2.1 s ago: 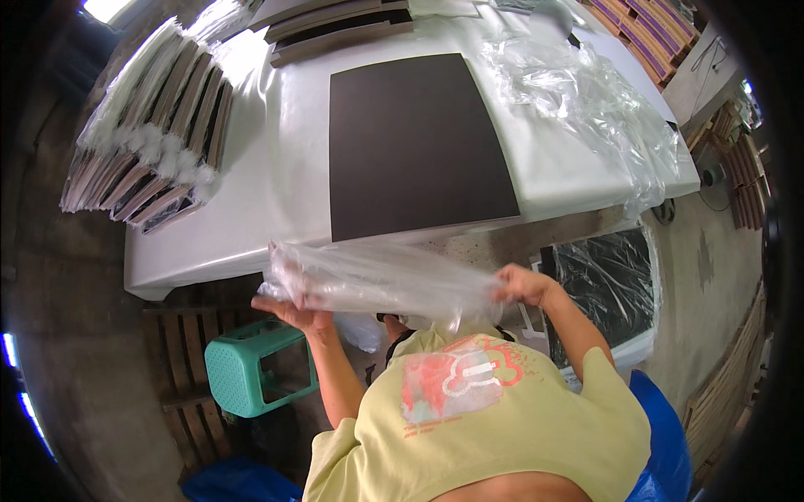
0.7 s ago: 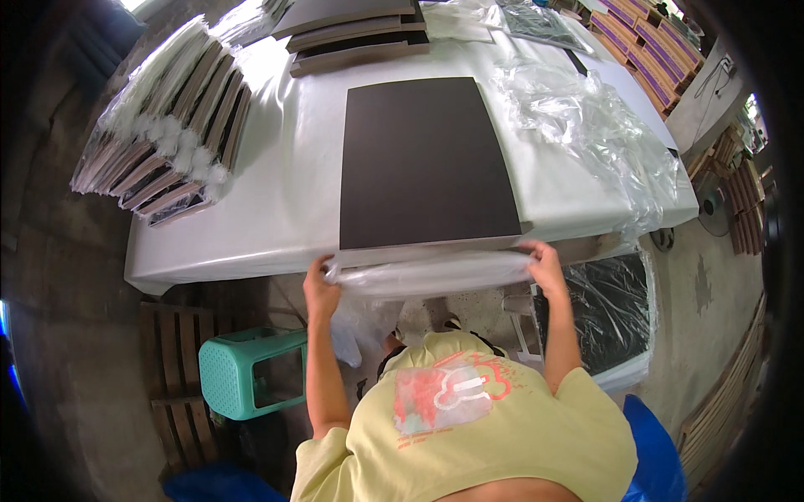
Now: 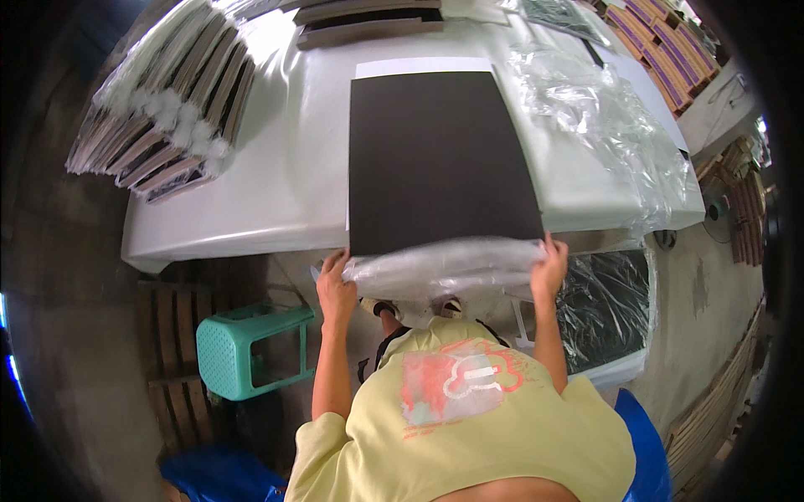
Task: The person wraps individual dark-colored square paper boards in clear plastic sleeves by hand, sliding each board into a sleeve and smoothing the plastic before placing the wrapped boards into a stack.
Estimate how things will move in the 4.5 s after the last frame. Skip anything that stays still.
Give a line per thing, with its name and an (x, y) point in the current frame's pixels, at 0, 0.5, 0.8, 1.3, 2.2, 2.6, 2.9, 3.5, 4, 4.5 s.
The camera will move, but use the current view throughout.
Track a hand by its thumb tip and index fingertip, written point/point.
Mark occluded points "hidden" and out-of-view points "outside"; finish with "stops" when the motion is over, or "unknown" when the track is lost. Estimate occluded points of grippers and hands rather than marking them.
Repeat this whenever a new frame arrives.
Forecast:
black and white paper board: (440, 163) (425, 187) (425, 190) (437, 93) (453, 234) (449, 229) (460, 229) (450, 215) (586, 245) (598, 315)
clear plastic sleeve: (445, 269) (434, 283) (435, 269) (435, 62) (438, 156) (441, 172) (460, 221) (450, 215) (584, 245) (597, 315)
bunch of clear plastic sleeves: (320, 276) (330, 299) (325, 304) (354, 252) (356, 319) (350, 321) (347, 379) (333, 348) (406, 339) (458, 276)
left hand: (342, 276)/(346, 251) (355, 293)/(346, 279) (353, 275)/(345, 268) (218, 96)/(216, 89) (361, 216)/(346, 200) (325, 229)/(322, 209) (331, 334)/(329, 307) (323, 275)/(313, 266) (425, 291)/(426, 274) (436, 189)/(457, 192)
right hand: (545, 259)/(548, 232) (534, 282)/(538, 271) (534, 245)/(539, 237) (651, 113)/(651, 97) (523, 177)/(533, 176) (532, 223)/(543, 225) (565, 282)/(568, 283) (515, 261)/(519, 260) (582, 355)/(589, 344) (579, 367)/(587, 376)

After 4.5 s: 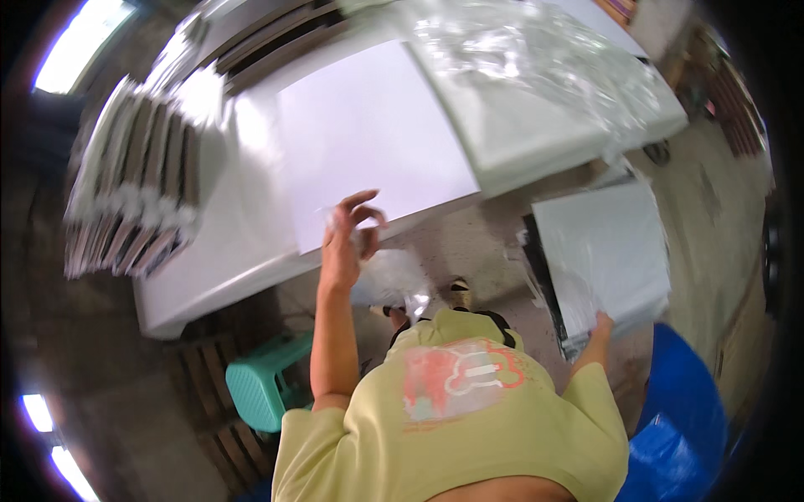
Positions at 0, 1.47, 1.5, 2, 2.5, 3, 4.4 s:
clear plastic sleeve: hidden (408, 288) (396, 295) (359, 276) (345, 301) (431, 298) (403, 271)
bunch of clear plastic sleeves: (392, 279) (301, 342) (296, 344) (282, 326) (333, 334) (353, 327) hidden
left hand: (336, 205)/(371, 195) (251, 343)/(235, 353) (244, 338)/(227, 346) (355, 244)/(346, 265) (271, 264)/(282, 264) (344, 357)/(356, 325) (324, 307)/(322, 287)
right hand: (598, 316)/(611, 323) (468, 191)/(471, 178) (455, 196)/(458, 184) (369, 215)/(376, 213) (431, 333)/(420, 326) (443, 297)/(430, 288) (490, 231)/(486, 197)

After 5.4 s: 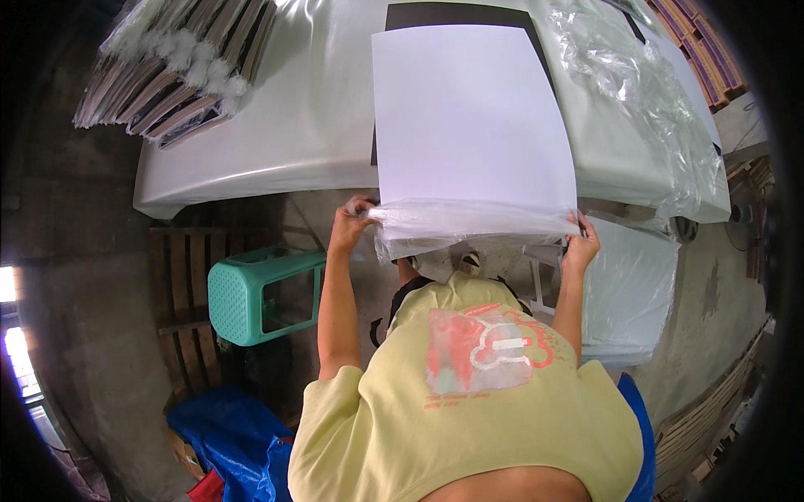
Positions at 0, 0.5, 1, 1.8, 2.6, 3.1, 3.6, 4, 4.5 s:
black and white paper board: (472, 125) (483, 121) (504, 127) outside (492, 154) (459, 147) (628, 180) (623, 290) (627, 286)
clear plastic sleeve: (475, 223) (476, 205) (514, 164) outside (492, 151) (461, 142) (628, 180) (623, 290) (627, 286)
bunch of clear plastic sleeves: hidden (354, 267) (343, 244) (335, 150) (372, 211) (367, 268) (404, 273) (474, 248) (522, 193)
left hand: (376, 217)/(376, 212) (376, 188)/(376, 186) (284, 138)/(295, 104) (345, 5)/(319, 2) (366, 260)/(364, 250) (340, 210)/(327, 200) (388, 249)/(384, 253) (451, 174)/(477, 184) (407, 137)/(491, 109)
right hand: (569, 216)/(576, 211) (568, 210)/(575, 203) (681, 209)/(674, 164) (646, 64)/(667, 54) (580, 268)/(584, 283) (533, 189)/(551, 185) (625, 304)/(633, 296) (587, 346)/(591, 352) (571, 226)/(580, 213)

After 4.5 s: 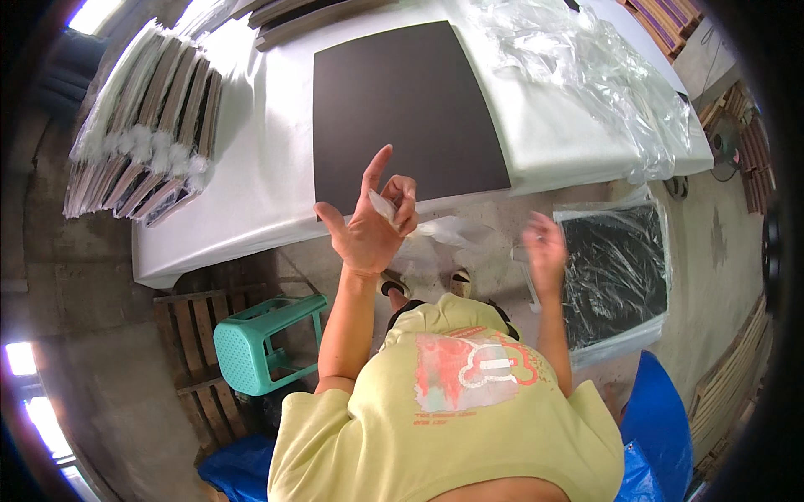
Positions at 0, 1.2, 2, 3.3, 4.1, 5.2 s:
clear plastic sleeve: hidden (389, 197) (424, 294) (351, 276) (409, 259) (424, 247)
bunch of clear plastic sleeves: (433, 228) (389, 254) (299, 335) (266, 263) (328, 284) (274, 295)
left hand: (304, 211)/(389, 151) (394, 204)/(395, 204) (213, 277)/(215, 275) (224, 262)/(238, 227) (284, 261)/(298, 244) (336, 276)/(333, 261)
right hand: (528, 234)/(537, 216) (402, 175)/(399, 157) (481, 170)/(489, 163) (503, 300)/(460, 286) (551, 225)/(526, 195) (530, 222)/(525, 203)

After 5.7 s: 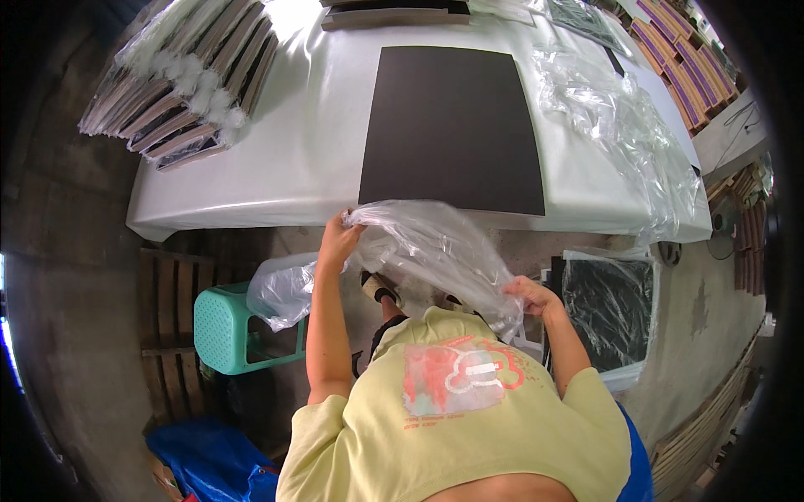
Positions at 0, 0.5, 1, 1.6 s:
black and white paper board: (451, 129) (451, 129) (449, 122) (452, 161)
clear plastic sleeve: (440, 257) (441, 254) (456, 206) (466, 251)
bunch of clear plastic sleeves: (281, 291) (273, 295) (307, 277) (319, 264)
left hand: (363, 223)/(360, 220) (351, 242)/(344, 225) (363, 212)/(360, 188) (376, 251)/(372, 245)
right hand: (516, 275)/(510, 280) (543, 271)/(538, 244) (545, 223)/(551, 201) (556, 251)/(556, 243)

